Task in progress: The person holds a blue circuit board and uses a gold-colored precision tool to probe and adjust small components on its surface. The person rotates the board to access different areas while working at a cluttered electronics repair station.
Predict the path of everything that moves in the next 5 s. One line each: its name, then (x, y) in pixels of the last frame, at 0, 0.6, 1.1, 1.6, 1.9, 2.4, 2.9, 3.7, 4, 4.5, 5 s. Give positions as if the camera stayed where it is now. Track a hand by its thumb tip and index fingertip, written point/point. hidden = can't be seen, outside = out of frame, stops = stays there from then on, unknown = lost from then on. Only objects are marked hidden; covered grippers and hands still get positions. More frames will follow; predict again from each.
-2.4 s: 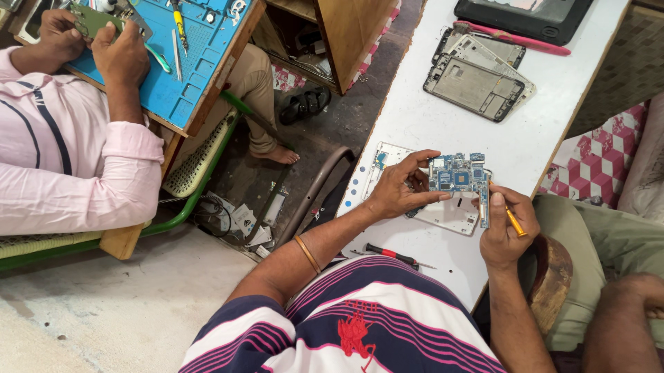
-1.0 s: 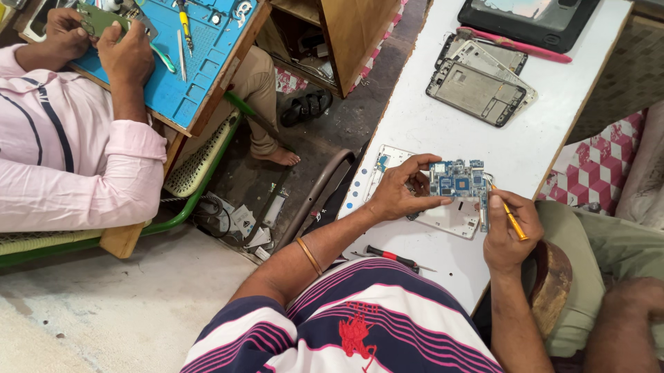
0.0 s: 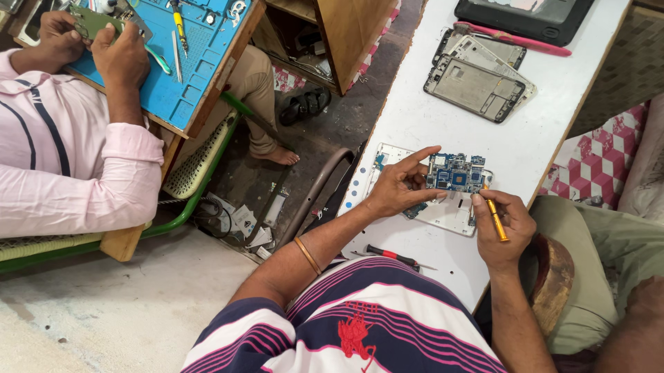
gold precision screwdriver: (495, 216) (497, 213) (505, 210) (505, 217) (505, 216) (499, 212) (507, 215) (468, 215) (469, 214) (497, 229) (500, 219)
left hand: (441, 198)/(438, 147) (440, 198)/(436, 151) (442, 201)/(435, 158) (442, 201)/(437, 158) (441, 201)/(434, 160) (440, 206)/(437, 163) (442, 203)/(438, 159) (443, 208)/(445, 163) (443, 209)/(446, 164) (443, 208)/(444, 162) (447, 198)/(447, 146)
right hand: (478, 199)/(485, 193) (482, 198)/(489, 190) (497, 196)/(505, 184) (488, 198)/(495, 191) (489, 198)/(495, 193) (484, 197)/(489, 189) (492, 196)/(498, 189) (453, 204)/(460, 196) (452, 204)/(458, 195) (480, 203)/(480, 196) (485, 201)/(486, 190)

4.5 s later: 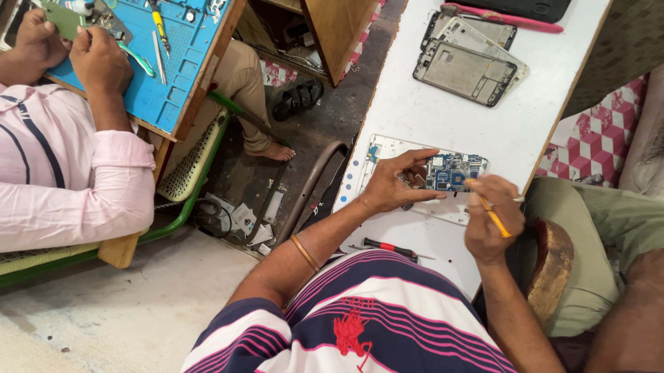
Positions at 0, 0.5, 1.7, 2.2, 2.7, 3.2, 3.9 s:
left hand: (438, 197)/(437, 150) (441, 187)/(439, 134) (427, 155)/(434, 149) stops

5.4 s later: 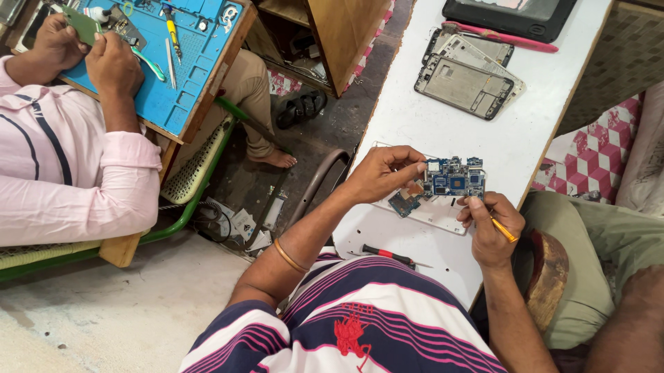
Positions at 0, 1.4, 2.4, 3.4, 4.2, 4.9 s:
gold precision screwdriver: (499, 226) (497, 227) (483, 228) (500, 225) (491, 225) (493, 225)
left hand: (423, 168)/(425, 168) (419, 171)/(421, 173) (420, 163)/(421, 167) (436, 205)/(430, 150) (432, 201)/(425, 155) (433, 204)/(424, 154)
right hand: (476, 200)/(470, 201) (473, 202)/(466, 204) (458, 204)/(455, 206) (478, 199)/(469, 200) (468, 199)/(462, 200) (469, 199)/(460, 203)

